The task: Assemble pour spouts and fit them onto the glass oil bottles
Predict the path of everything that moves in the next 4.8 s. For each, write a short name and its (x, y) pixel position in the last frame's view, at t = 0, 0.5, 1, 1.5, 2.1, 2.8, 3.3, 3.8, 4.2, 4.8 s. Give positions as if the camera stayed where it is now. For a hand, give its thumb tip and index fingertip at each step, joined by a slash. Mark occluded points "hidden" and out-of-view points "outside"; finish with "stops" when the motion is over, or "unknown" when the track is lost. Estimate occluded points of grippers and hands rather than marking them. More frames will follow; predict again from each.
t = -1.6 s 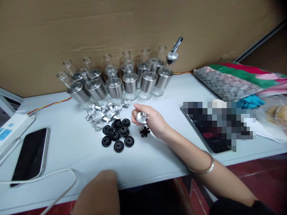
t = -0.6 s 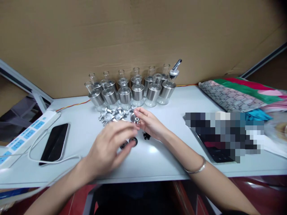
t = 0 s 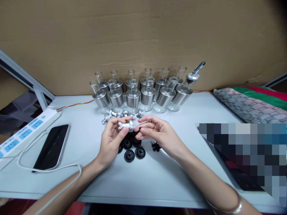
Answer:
silver metal spout body: (128, 125) (132, 137) (135, 139) (133, 138) (133, 142) (135, 133) (140, 132) (158, 127) (155, 130) (153, 133)
small black plug: hidden (143, 123) (139, 128) (136, 131) (134, 130) hidden hidden hidden hidden hidden
round black stopper: hidden hidden hidden hidden hidden hidden hidden (130, 144) (133, 141) (135, 135)
left hand: (127, 127)/(124, 124) (132, 131)/(131, 129) (134, 133)/(136, 129) (133, 130)/(134, 130) (133, 130)/(131, 132) (134, 134)/(134, 131) (134, 134)/(134, 132) (138, 143)/(140, 136) (138, 143)/(139, 139) (135, 137)/(135, 135)
right hand: (139, 130)/(139, 123) (143, 122)/(145, 123) (140, 130)/(141, 127) (140, 131)/(138, 132) (135, 135)/(134, 133) (143, 124)/(134, 126) (146, 121)/(138, 126) (151, 114)/(151, 121) (146, 117)/(147, 127) (138, 130)/(141, 141)

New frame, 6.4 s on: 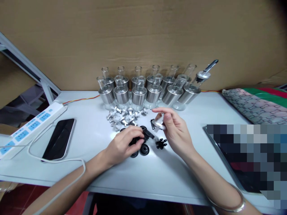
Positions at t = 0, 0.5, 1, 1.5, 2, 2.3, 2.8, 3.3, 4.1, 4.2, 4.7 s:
silver metal spout body: (158, 123) (149, 126) (149, 131) (148, 132) (145, 127) (142, 126) (142, 125) (140, 129) (138, 133) (138, 133) (142, 126)
round black stopper: (143, 133) (144, 130) (144, 134) (143, 135) (141, 129) (139, 129) (141, 129) (140, 133) (138, 137) (138, 137) (141, 132)
left hand: (142, 139)/(144, 137) (138, 135)/(140, 133) (142, 141)/(146, 126) (140, 138)/(147, 128) (137, 132)/(144, 121) (138, 131)/(143, 121) (138, 133)/(141, 122) (138, 138)/(138, 130) (136, 142)/(137, 134) (136, 142)/(137, 134) (139, 135)/(139, 125)
right hand: (163, 112)/(150, 112) (149, 119)/(147, 123) (146, 123)/(147, 129) (144, 123)/(146, 131) (146, 122)/(144, 124) (144, 128)/(142, 123) (144, 132)/(141, 124) (143, 136)/(139, 129) (141, 142)/(142, 136) (141, 143)/(142, 136) (146, 131)/(147, 128)

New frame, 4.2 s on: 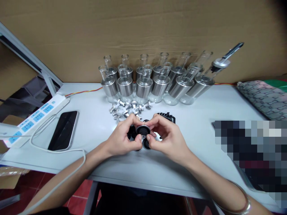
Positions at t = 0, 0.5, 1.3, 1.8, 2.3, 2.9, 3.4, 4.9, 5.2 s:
silver metal spout body: (143, 127) (147, 120) (139, 118) (141, 126) (144, 126) (144, 126) (144, 126) (146, 134) (146, 133)
round black stopper: (143, 131) (146, 126) (136, 124) (137, 129) (140, 131) (141, 131) (140, 131) (140, 138) (140, 136)
small black lever clip: hidden hidden (166, 117) (153, 116) (151, 119) (151, 118) (150, 118) (151, 124) (152, 124)
left hand: (140, 137)/(142, 128) (144, 129)/(144, 119) (138, 129)/(138, 112) (138, 134)/(144, 108) (138, 134)/(152, 115) (138, 135)/(152, 115) (139, 134)/(150, 114) (142, 142)/(154, 119) (139, 139)/(153, 121)
right hand: (146, 137)/(147, 130) (151, 125)/(153, 121) (165, 116)/(166, 118) (153, 119)/(159, 120) (148, 126)/(157, 125) (149, 124)/(156, 123) (151, 125)/(152, 120) (148, 137)/(155, 133) (149, 136)/(154, 132)

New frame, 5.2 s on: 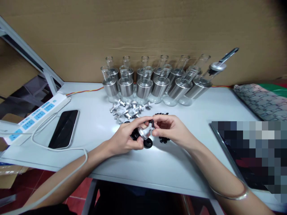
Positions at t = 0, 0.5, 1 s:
silver metal spout body: (146, 131) (143, 125) (145, 129)
left hand: (139, 138)/(153, 120) (139, 133)/(150, 117) (140, 136)/(151, 114)
right hand: (148, 134)/(153, 131) (150, 124)/(144, 122) (152, 121)/(156, 121)

